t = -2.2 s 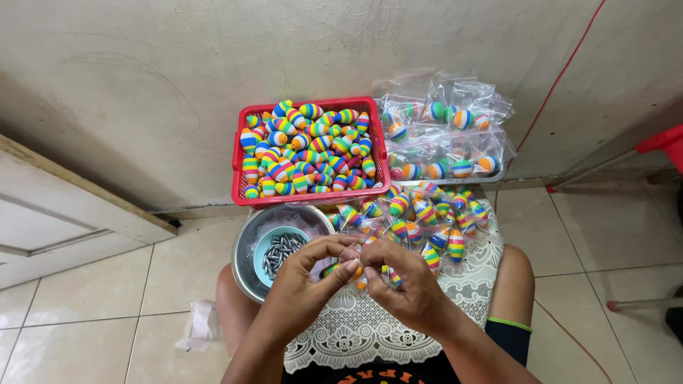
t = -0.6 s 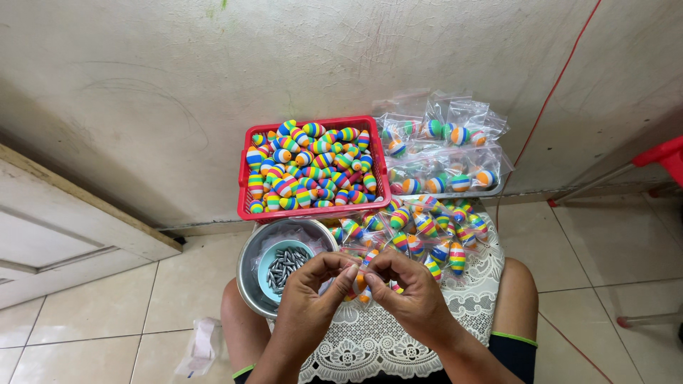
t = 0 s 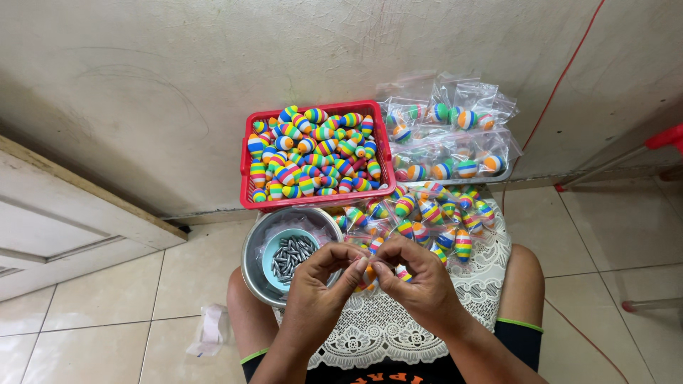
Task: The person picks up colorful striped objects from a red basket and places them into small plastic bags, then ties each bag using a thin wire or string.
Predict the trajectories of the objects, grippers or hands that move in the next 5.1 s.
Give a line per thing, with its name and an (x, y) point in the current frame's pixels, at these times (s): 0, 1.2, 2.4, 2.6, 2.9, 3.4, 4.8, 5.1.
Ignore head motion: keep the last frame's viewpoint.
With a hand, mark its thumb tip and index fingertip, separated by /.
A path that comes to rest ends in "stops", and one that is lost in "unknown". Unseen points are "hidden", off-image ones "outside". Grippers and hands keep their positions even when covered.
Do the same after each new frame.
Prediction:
left hand: (366, 262)/(365, 266) (365, 262)/(366, 262) (368, 261)/(368, 266) (366, 258)/(368, 265) (350, 254)/(351, 255) (366, 262)/(367, 263) (372, 262)/(369, 263) (366, 262)/(364, 264)

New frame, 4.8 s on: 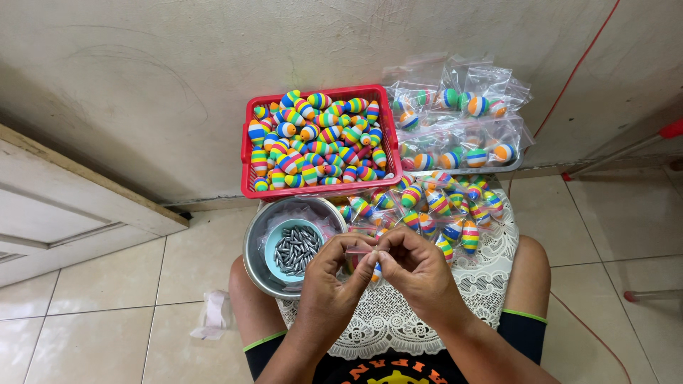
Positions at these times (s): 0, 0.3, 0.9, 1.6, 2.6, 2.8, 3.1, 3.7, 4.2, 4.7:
small plastic bag holding a striped float: (369, 262) (369, 262) (369, 262) (377, 287) (385, 290) (395, 255) (367, 226) (369, 227) (375, 226) (372, 231)
left hand: (376, 255)/(374, 255) (370, 255)/(368, 257) (361, 252)/(360, 255) (377, 273)/(373, 274) (376, 283)/(374, 274) (345, 261)/(344, 258) (340, 257)/(337, 253) (373, 277)/(361, 255) (386, 281)/(372, 244) (298, 251)/(290, 232)
right hand: (376, 255)/(379, 258) (378, 258)/(378, 261) (385, 259)/(385, 263) (382, 281)/(385, 286) (399, 291)/(400, 291) (407, 257)/(408, 257) (371, 216)/(377, 221) (389, 222)/(390, 212) (381, 245)/(379, 229) (400, 270)/(399, 256)

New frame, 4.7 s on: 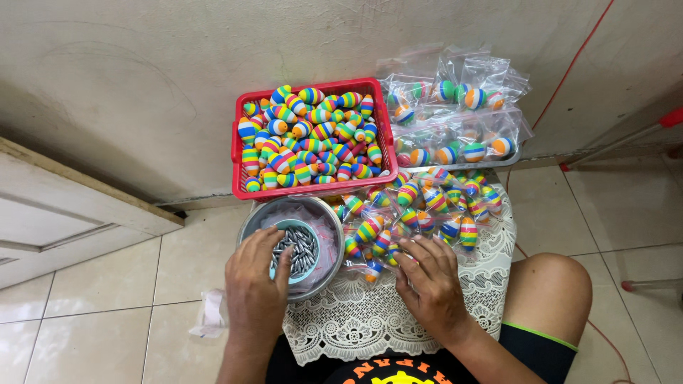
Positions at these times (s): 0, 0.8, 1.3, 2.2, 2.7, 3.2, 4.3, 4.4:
small clear zip bag: hidden (318, 229) (317, 224) (310, 221) (353, 263) (364, 267) (374, 279) (374, 277)
left hand: (292, 252)/(283, 233) (329, 256)/(326, 234) (325, 240)/(321, 233) (303, 219)/(311, 221) (330, 251)/(339, 254) (347, 258)/(350, 260) (392, 282)/(386, 264) (391, 281)/(386, 266)
right hand: (397, 269)/(396, 255) (384, 297)/(382, 288) (384, 297)/(383, 289) (386, 295)/(385, 289) (393, 271)/(375, 257) (387, 267)/(382, 268) (419, 262)/(405, 287) (422, 270)/(404, 267)

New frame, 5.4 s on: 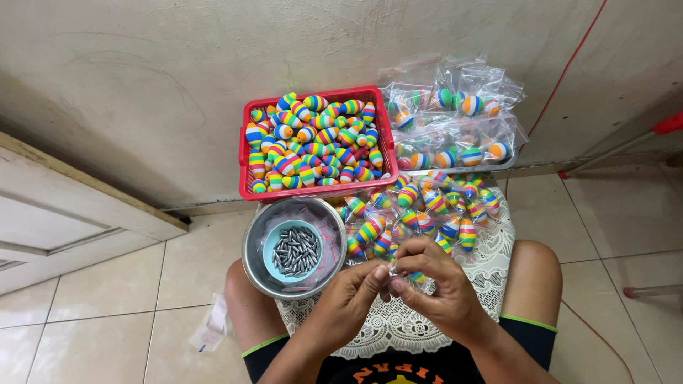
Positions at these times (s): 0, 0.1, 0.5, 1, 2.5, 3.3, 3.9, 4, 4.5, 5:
small clear zip bag: (388, 277) (388, 278) (389, 277) (393, 267) (381, 271) (380, 273) (379, 270) (378, 270) (369, 268) (350, 264)
left hand: (386, 267)/(388, 298) (385, 267)/(387, 297) (391, 277)/(386, 315) (360, 265)/(365, 263) (393, 285)/(386, 251) (390, 287)/(385, 254) (394, 285)/(383, 251) (393, 285)/(382, 251) (381, 276)/(371, 247) (364, 273)/(351, 245)
right hand: (392, 285)/(394, 275) (392, 284)/(390, 279) (393, 287)/(393, 284) (424, 264)/(423, 267) (386, 297)/(385, 281) (387, 300)/(384, 285) (389, 294)/(386, 283) (388, 294)/(385, 283) (384, 291)/(377, 270) (374, 214)/(371, 204)

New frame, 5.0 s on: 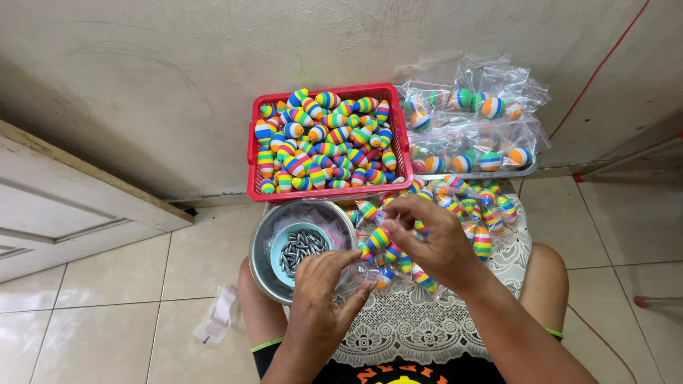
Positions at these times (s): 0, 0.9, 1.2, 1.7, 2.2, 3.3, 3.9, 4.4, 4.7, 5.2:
small clear zip bag: (360, 275) (347, 265) (349, 260) (351, 259) (350, 249) (389, 265) (388, 267) (383, 260) (379, 260) (377, 259)
rainbow striped foam float: (328, 100) (328, 100) (326, 99) (330, 93) (378, 147) (402, 261) (388, 268) (383, 261) (377, 260) (372, 259)
left hand: (374, 285)/(362, 255) (361, 278)/(349, 244) (361, 274)/(350, 241) (363, 275)/(352, 240) (367, 261)/(351, 226) (409, 279)/(398, 237) (408, 275)/(396, 237) (407, 273)/(389, 240) (403, 273)/(393, 250) (400, 270)/(389, 249)
right hand: (387, 224)/(384, 213) (349, 99)/(349, 87) (334, 103)/(326, 92) (335, 103)/(331, 88) (379, 161)/(382, 140) (403, 284)/(412, 251) (404, 273)/(401, 269) (414, 272)/(413, 272) (411, 276)/(404, 282) (406, 284)/(406, 279)

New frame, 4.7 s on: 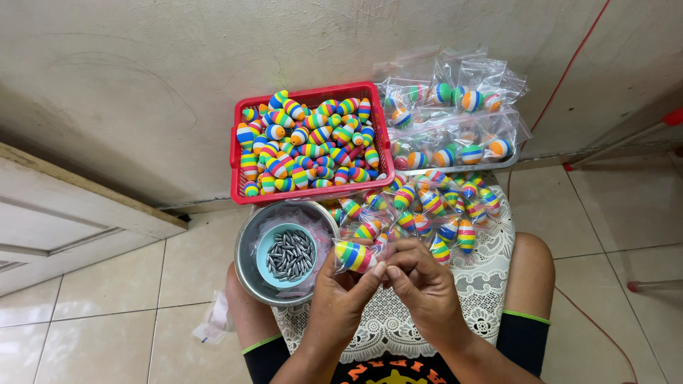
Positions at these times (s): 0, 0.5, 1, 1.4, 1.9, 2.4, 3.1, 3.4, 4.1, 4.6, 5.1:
small clear zip bag: (359, 256) (356, 255) (365, 265) (369, 267) (372, 265) (373, 262) (374, 263) (377, 265) (381, 269) (379, 266) (378, 263)
rainbow striped foam float: (355, 256) (351, 255) (360, 270) (365, 273) (368, 269) (369, 267) (371, 268) (376, 270) (381, 277) (372, 275) (367, 269)
left hand: (382, 268)/(372, 245) (380, 265)/(369, 245) (380, 274)/(372, 250) (379, 270)/(373, 265) (376, 260)/(372, 260) (377, 259)/(376, 253) (377, 260)/(376, 258) (380, 263)/(379, 262) (382, 265)/(379, 266) stops
right hand: (390, 270)/(383, 277) (384, 279)/(384, 273) (398, 272)/(398, 274) (398, 273)/(398, 273) (388, 266)/(387, 264) (392, 267)/(392, 267) (393, 267)/(394, 270) (390, 268)/(391, 269) (388, 268)/(390, 272) (387, 268)/(389, 273) (383, 265)/(385, 272)

